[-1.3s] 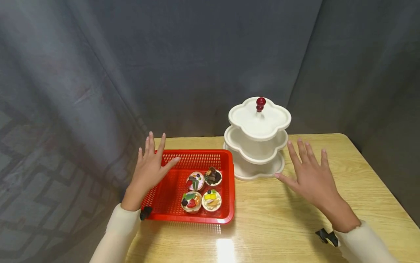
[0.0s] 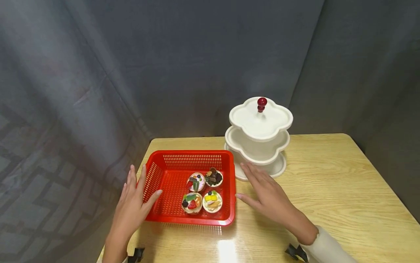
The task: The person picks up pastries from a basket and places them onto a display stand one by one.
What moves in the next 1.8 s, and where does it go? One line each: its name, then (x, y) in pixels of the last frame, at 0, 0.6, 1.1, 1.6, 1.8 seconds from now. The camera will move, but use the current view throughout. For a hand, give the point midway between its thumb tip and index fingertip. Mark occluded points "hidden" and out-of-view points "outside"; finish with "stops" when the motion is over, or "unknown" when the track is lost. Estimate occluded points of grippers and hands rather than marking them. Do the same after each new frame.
left hand: (153, 179) (152, 191) stops
right hand: (243, 181) (228, 177) (221, 175) (218, 175) (217, 176)

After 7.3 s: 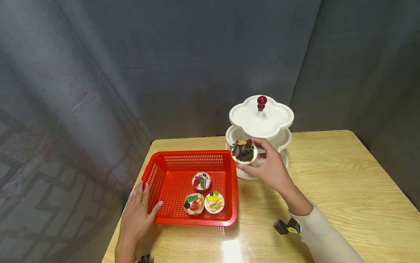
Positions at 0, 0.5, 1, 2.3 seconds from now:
chocolate-topped cupcake: (244, 152) (256, 143) (264, 129) (262, 118)
right hand: (247, 154) (260, 145) (267, 131) (266, 118)

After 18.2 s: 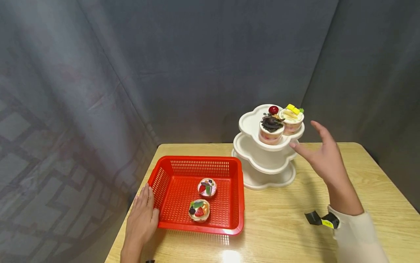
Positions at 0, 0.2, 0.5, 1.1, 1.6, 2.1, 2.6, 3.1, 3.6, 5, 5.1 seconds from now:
right hand: (308, 131) (305, 140) (297, 150) (257, 176) (223, 197) (212, 207) (209, 215) (204, 216) (203, 216) stops

